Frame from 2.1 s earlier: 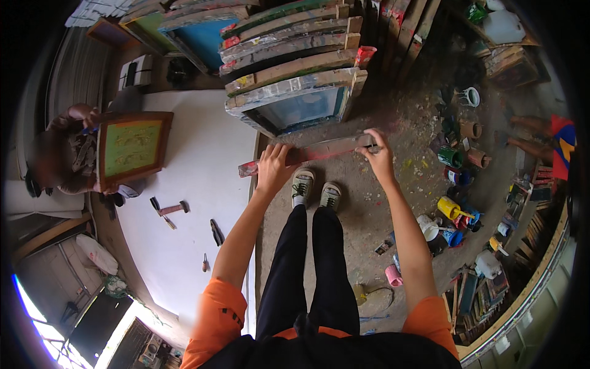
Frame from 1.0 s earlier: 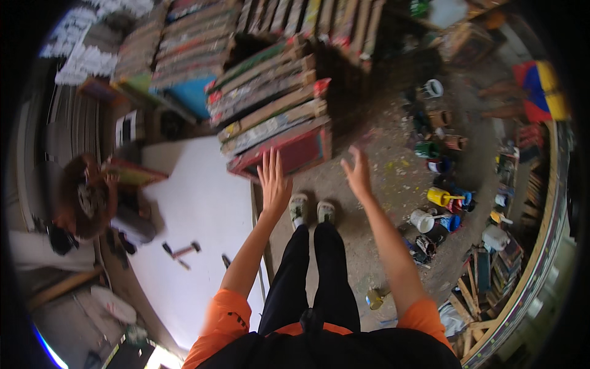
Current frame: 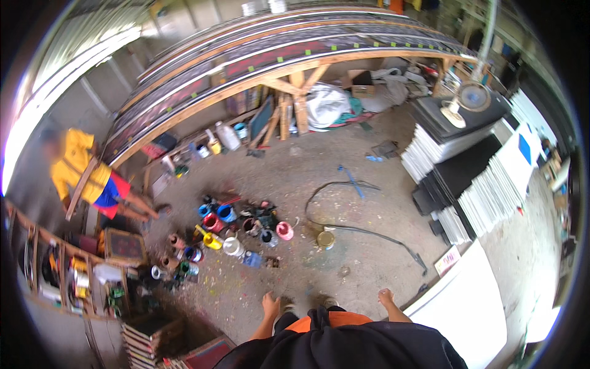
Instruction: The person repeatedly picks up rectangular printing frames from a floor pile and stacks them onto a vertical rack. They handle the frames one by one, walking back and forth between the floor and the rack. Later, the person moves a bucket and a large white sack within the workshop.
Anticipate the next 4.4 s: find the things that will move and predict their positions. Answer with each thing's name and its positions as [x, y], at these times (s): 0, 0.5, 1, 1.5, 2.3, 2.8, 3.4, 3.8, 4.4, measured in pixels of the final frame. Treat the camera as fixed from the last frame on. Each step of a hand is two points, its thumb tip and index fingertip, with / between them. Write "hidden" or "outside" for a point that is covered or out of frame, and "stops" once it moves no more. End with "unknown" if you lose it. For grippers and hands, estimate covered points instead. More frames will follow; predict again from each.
left hand: [279, 298]/[271, 291] [318, 253]/[313, 245] [358, 187]/[356, 184] [353, 138]/[352, 136] [366, 101]/[365, 101] [395, 91]/[394, 92] [431, 86]/[430, 87] [439, 86]/[438, 86] [454, 84]/[454, 85]
right hand: [378, 291]/[380, 291] [399, 275]/[398, 277] [411, 229]/[410, 232] [399, 172]/[399, 175] [402, 137]/[402, 140] [424, 115]/[425, 117] [438, 113]/[438, 115] [449, 116]/[449, 118] [469, 109]/[469, 111]

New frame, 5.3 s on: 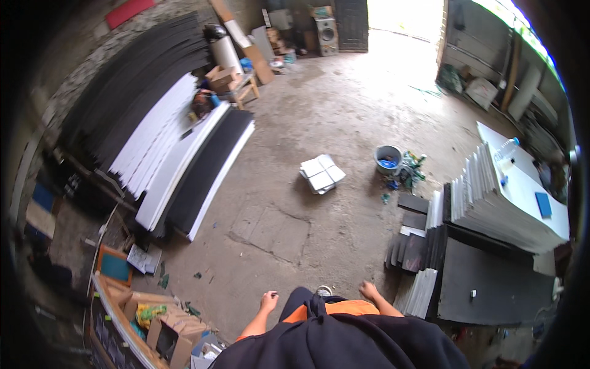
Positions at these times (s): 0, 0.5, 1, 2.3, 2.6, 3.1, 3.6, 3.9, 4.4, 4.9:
grey bucket with blue scraps: [388, 160] [388, 160] [388, 160] [388, 146] [403, 117] [429, 128] [397, 217] [380, 261] [403, 289] [421, 225]
left hand: [278, 296]/[276, 292] [289, 219]/[288, 217] [325, 167]/[325, 165] [377, 138]/[377, 134] [391, 108]/[391, 105] [427, 115]/[432, 112] [421, 199]/[433, 202] [412, 243]/[425, 247] [427, 266]/[437, 267] [422, 195]/[428, 189]
right hand: [357, 289]/[360, 285] [365, 271]/[367, 274] [375, 242]/[375, 243] [399, 157]/[405, 157] [417, 130]/[423, 129] [434, 151]/[446, 151] [373, 245]/[380, 258] [349, 290]/[351, 305] [381, 325]/[388, 339] [428, 261]/[443, 264]

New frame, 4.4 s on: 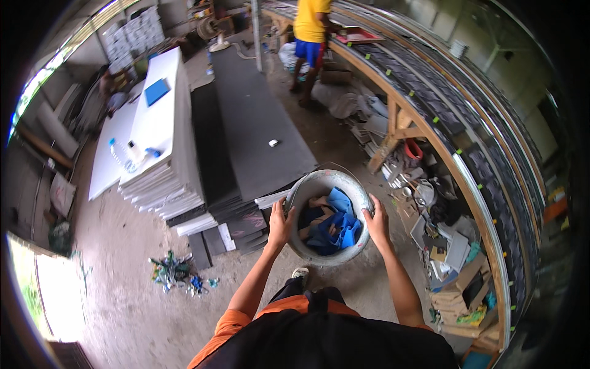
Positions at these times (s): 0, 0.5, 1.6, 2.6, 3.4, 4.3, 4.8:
grey bucket with blue scraps: [327, 217] [258, 239] [96, 293] [77, 198] [97, 131] [133, 77] [161, 53]
left hand: [294, 209]/[286, 198] [225, 254]/[213, 250] [89, 311]/[87, 312] [67, 198]/[67, 194] [88, 134]/[88, 131] [124, 78]/[123, 78] [154, 53]/[153, 53]
right hand: [364, 211]/[372, 196] [285, 210]/[280, 193] [95, 268]/[89, 259] [88, 190]/[87, 179] [107, 123]/[108, 114] [144, 69]/[146, 63] [171, 48]/[174, 44]

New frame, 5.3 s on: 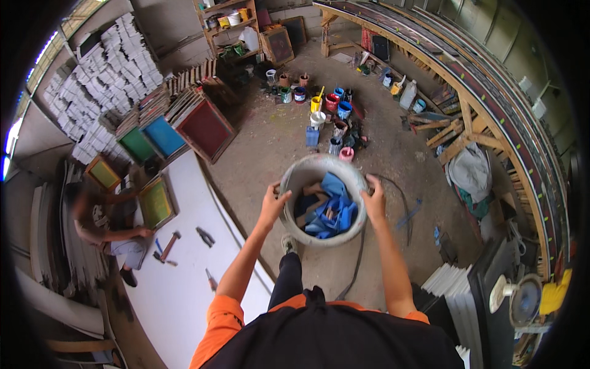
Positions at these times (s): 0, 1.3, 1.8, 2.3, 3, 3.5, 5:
grey bucket with blue scraps: [324, 200] [321, 176] [322, 171] [322, 171] hidden hidden hidden
left hand: [290, 192]/[281, 182] [308, 171]/[302, 170] [300, 171]/[297, 157] [302, 194]/[314, 185] [347, 343]/[353, 346] outside outside
right hand: [361, 193]/[368, 178] [335, 179]/[342, 172] [360, 195]/[364, 192] [303, 306]/[306, 308] [283, 346]/[284, 347] outside outside

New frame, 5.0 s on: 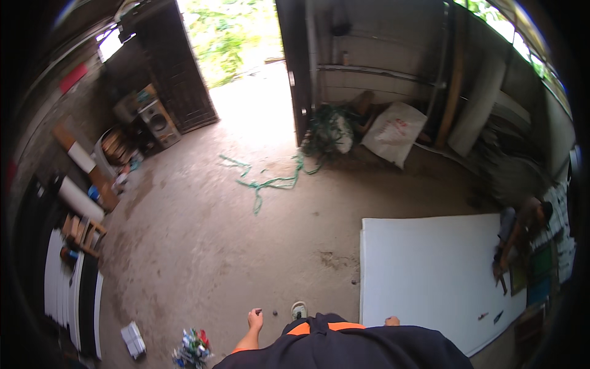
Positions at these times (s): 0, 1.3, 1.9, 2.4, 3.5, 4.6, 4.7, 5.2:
large white sack with red print: [395, 134] [395, 134] [395, 134] [395, 134] [398, 113] [418, 152] [416, 152] [380, 172]
left hand: [262, 314]/[261, 310] [347, 151]/[345, 152] [359, 143]/[358, 145] [384, 123]/[382, 124] [400, 98]/[397, 98] [425, 125]/[425, 132] [423, 125]/[424, 132] [397, 148]/[403, 157]
right hand: [386, 320]/[385, 320] [405, 199]/[405, 202] [432, 160]/[432, 162] [429, 119]/[429, 121] [414, 97]/[411, 96] [416, 112]/[418, 111] [413, 113]/[416, 112] [375, 131]/[370, 131]

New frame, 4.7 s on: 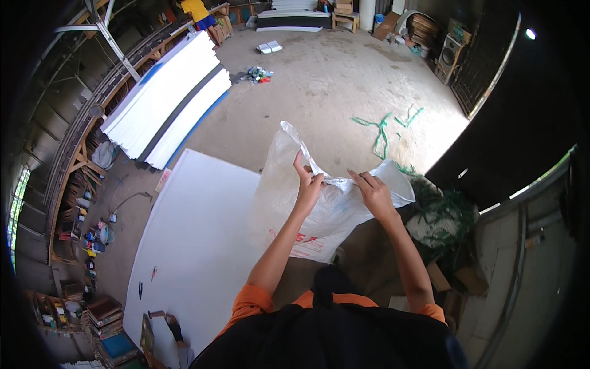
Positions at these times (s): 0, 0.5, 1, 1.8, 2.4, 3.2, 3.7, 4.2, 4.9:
large white sack with red print: [318, 203] [299, 132] [290, 89] [249, 58] [230, 63] [224, 81] stops
left hand: [323, 175]/[302, 153] [287, 97]/[267, 85] [264, 63]/[253, 56] [232, 45]/[221, 44] [215, 42]/[205, 43] [205, 59]/[198, 61] [216, 55]/[208, 58] [258, 68]/[251, 72] [282, 65]/[279, 68]
right hand: [363, 188]/[353, 173] [322, 95]/[320, 87] [296, 46]/[296, 44] [253, 25]/[252, 22] [227, 33]/[225, 32] [213, 54]/[210, 54] [223, 44]/[221, 44] [285, 44]/[284, 44] [294, 47]/[293, 48]

